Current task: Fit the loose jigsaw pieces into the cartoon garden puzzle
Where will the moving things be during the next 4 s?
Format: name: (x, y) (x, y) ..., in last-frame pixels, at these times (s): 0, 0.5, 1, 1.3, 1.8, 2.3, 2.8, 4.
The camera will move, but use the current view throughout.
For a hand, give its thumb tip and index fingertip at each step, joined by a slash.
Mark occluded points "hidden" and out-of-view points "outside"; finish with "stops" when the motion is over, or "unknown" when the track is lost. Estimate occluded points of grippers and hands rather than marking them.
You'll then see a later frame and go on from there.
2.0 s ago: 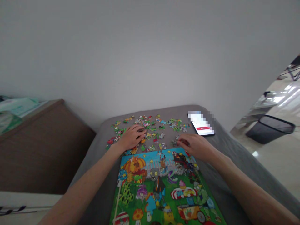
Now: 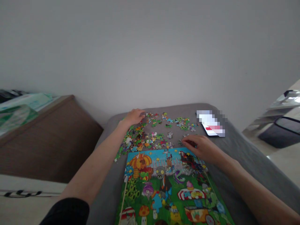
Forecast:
left hand: (145, 117)/(146, 113) (152, 117)/(154, 117) (154, 117)/(153, 118) (156, 123)/(156, 123) (153, 121)/(154, 119) (154, 122)/(157, 122) (127, 119)/(131, 118) (126, 139)/(129, 136)
right hand: (184, 143)/(182, 145) (185, 142)/(182, 144) (185, 142)/(183, 144) (185, 142)/(183, 145) (185, 143)/(183, 145) (185, 144)/(183, 145) (185, 143)/(182, 145) (182, 154)/(179, 142)

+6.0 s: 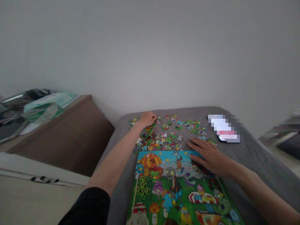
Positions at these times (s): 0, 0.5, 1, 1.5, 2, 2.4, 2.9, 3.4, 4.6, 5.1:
small colorful jigsaw piece: hidden hidden (154, 122) (149, 140) (143, 169) (143, 175) (142, 175) (143, 169) stops
left hand: (156, 117)/(156, 121) (148, 121)/(153, 120) (155, 123)/(157, 121) (147, 140)/(149, 141) (144, 174)/(148, 168) (143, 191)/(146, 177) (145, 183)/(145, 177) (146, 172)/(142, 170) (148, 181)/(143, 171) (149, 179)/(143, 169)

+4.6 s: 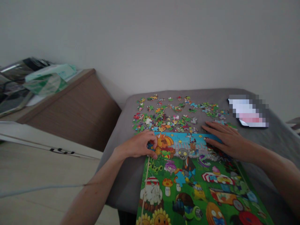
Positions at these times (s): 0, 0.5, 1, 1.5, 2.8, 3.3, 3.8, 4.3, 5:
small colorful jigsaw piece: (155, 151) (155, 148) (156, 149) (156, 150) (159, 154) (159, 155) stops
left hand: (159, 159)/(154, 149) (160, 157)/(153, 147) (161, 156)/(152, 145) (163, 158)/(153, 148) (159, 173)/(161, 158) (159, 172)/(157, 160) (159, 172)/(158, 159) (159, 172)/(160, 161) (157, 174)/(157, 163)

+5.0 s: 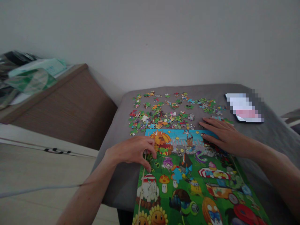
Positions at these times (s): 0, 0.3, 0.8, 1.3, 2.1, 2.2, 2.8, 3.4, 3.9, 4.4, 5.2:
left hand: (154, 172)/(154, 161) (151, 171)/(156, 156) (153, 173)/(154, 159) (146, 176)/(149, 166) (156, 169)/(149, 158) (156, 169)/(150, 157) (155, 172)/(158, 159) (157, 171)/(158, 159) (155, 170)/(157, 158) (157, 164)/(160, 154) (156, 152)/(161, 147)
right hand: (203, 135)/(198, 124) (203, 135)/(198, 124) (203, 135)/(198, 123) (203, 135)/(198, 124) (204, 135)/(198, 124) (204, 135)/(198, 124) (204, 135)/(198, 124) (204, 135)/(197, 124) (203, 135)/(194, 125) (178, 184)/(166, 174) (179, 181)/(166, 174)

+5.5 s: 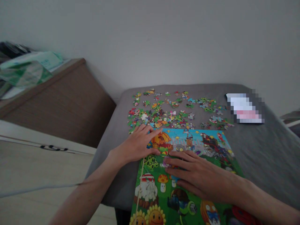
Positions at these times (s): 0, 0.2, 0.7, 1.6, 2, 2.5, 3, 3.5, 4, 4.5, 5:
left hand: (161, 153)/(163, 128) (161, 152)/(162, 125) (142, 121)/(145, 117) (141, 123)/(147, 118) (140, 120)/(142, 112) (145, 120)/(145, 111) (154, 130)/(154, 120) (156, 122)/(160, 117) (150, 115)/(151, 113) (162, 108)/(163, 108) (151, 148)/(151, 146)
right hand: (178, 182)/(164, 173) (178, 182)/(164, 173) (189, 154)/(177, 149) (190, 151)/(178, 148) (189, 151)/(178, 148) (189, 151)/(178, 149) (188, 151)/(177, 149) (187, 151)/(177, 149) (188, 153)/(179, 151) stops

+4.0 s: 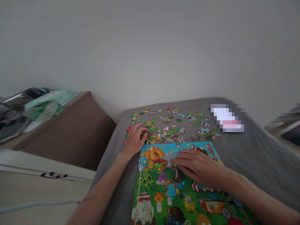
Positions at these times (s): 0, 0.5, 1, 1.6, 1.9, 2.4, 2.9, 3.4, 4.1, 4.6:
left hand: (146, 132)/(147, 131) (156, 125)/(158, 125) (146, 165)/(146, 163) (144, 182)/(146, 171) (147, 176)/(148, 166) (150, 197)/(153, 175) (150, 197)/(153, 175) (149, 196)/(149, 174) (162, 148)/(160, 132) (160, 171)/(163, 143)
right hand: (180, 167)/(173, 166) (181, 167)/(174, 167) (182, 167)/(175, 167) (182, 167)/(174, 168) (182, 167)/(173, 167) (181, 167)/(174, 167) (181, 168)/(173, 167) (181, 168)/(173, 167) (181, 191)/(172, 190) (180, 224)/(165, 213)

